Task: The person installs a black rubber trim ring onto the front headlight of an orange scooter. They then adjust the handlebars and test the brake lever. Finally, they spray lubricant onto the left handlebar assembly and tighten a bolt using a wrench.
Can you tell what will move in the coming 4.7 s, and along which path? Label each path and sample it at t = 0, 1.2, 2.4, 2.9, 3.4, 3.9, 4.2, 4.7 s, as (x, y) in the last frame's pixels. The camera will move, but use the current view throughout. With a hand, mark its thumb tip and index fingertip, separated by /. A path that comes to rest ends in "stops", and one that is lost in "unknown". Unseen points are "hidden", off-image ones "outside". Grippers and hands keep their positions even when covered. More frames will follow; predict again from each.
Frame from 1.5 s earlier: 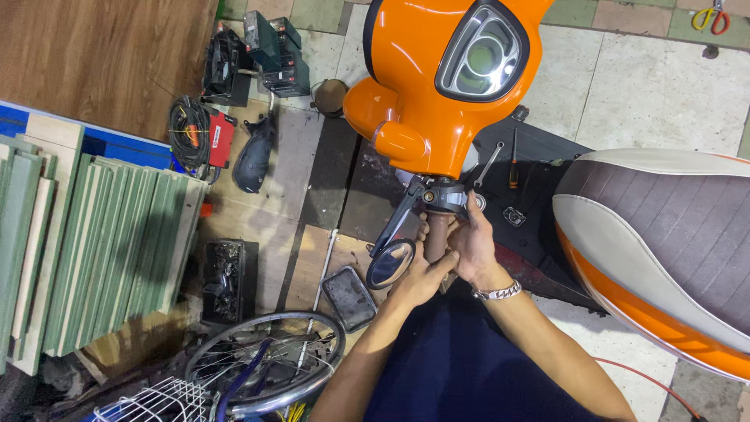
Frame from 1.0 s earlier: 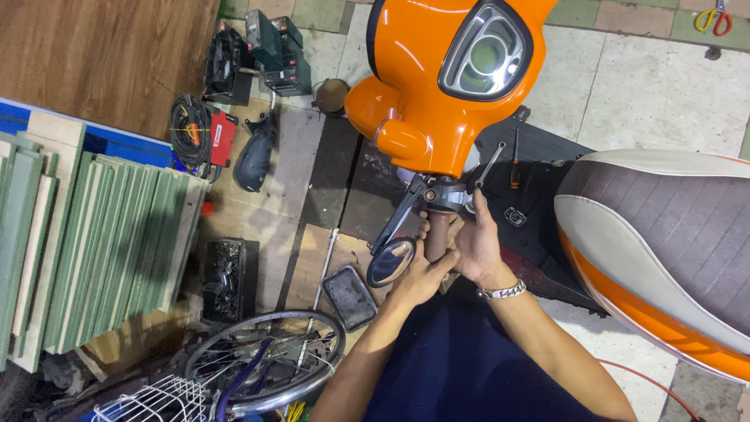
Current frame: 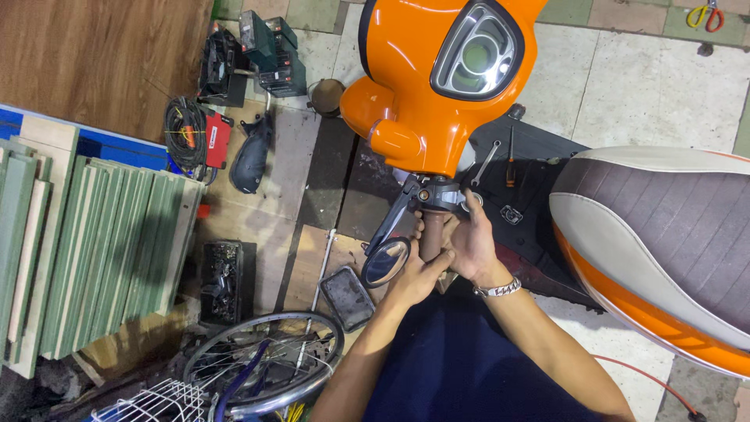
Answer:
orange scooter handlebar assembly: (464, 64) (466, 63) (464, 70) (460, 74) (378, 117) (380, 223) stops
left hand: (452, 256)/(433, 225) (451, 255)/(423, 221) (448, 259)/(426, 230) (445, 264)/(422, 238) (400, 301)/(387, 278) (417, 329)/(419, 345) (405, 331)/(407, 341) (544, 318)/(528, 311)
right hand: (471, 190)/(421, 208) (474, 194)/(420, 209) (472, 194)/(420, 208) (468, 200)/(414, 218) (413, 238)/(370, 256) (489, 290)/(461, 305) (456, 372)/(436, 365) (559, 361)/(549, 341)

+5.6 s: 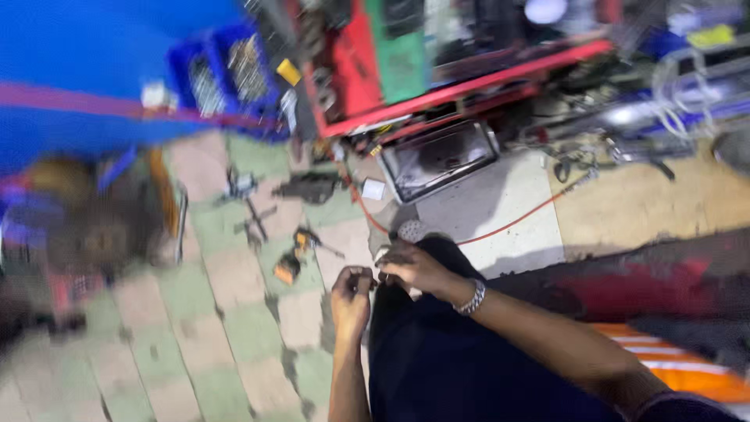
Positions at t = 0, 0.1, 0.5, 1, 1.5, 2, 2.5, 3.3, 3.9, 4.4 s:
metal air blow gun on a red hose: (585, 177) (585, 177) (585, 177) (585, 177) (557, 123) (672, 63) (735, 140) outside outside outside
left hand: (369, 273)/(370, 273) (368, 258)/(368, 260) (371, 178)/(371, 179) (481, 162)/(477, 160) (474, 164)/(471, 159) (509, 137)/(512, 138) (749, 163)/outside outside outside outside
right hand: (386, 268)/(382, 270) (391, 252)/(385, 252) (438, 193)/(430, 190) (507, 171)/(506, 170) (494, 179)/(492, 183) (551, 140)/(548, 138) (654, 181)/(655, 185) (719, 183)/(713, 186) (732, 179)/(725, 184) (723, 187)/(716, 187)

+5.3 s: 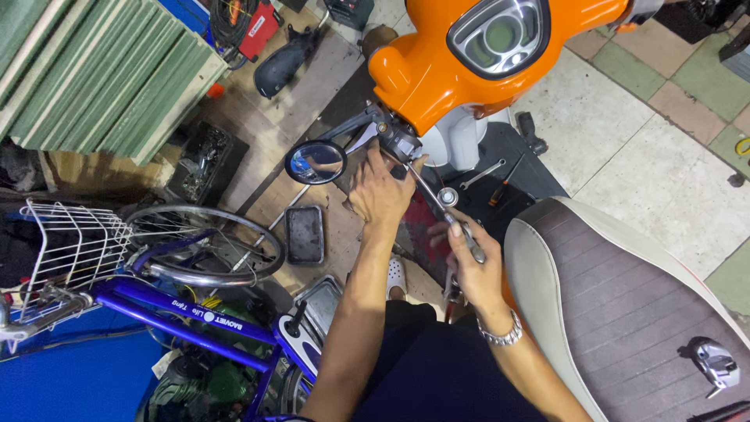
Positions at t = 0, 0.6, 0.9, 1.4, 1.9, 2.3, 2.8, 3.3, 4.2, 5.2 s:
metal air blow gun on a red hose: (462, 232) (476, 215) (475, 213) (492, 209) (511, 188) (508, 171) (503, 174) (497, 190) (491, 194) (490, 197)
orange scooter handlebar assembly: (489, 50) (488, 45) (489, 44) (488, 53) (500, 45) (501, 43) (502, 45) (501, 29) (495, 29) (488, 29)
right hand: (453, 225)/(444, 211) (461, 204)/(454, 198) (461, 205)/(455, 196) (481, 202)/(467, 192) (508, 179)/(487, 187) (501, 166)/(481, 167) (499, 168)/(475, 171) (510, 184)/(482, 188) (504, 187)/(478, 193) (501, 188)/(476, 198)

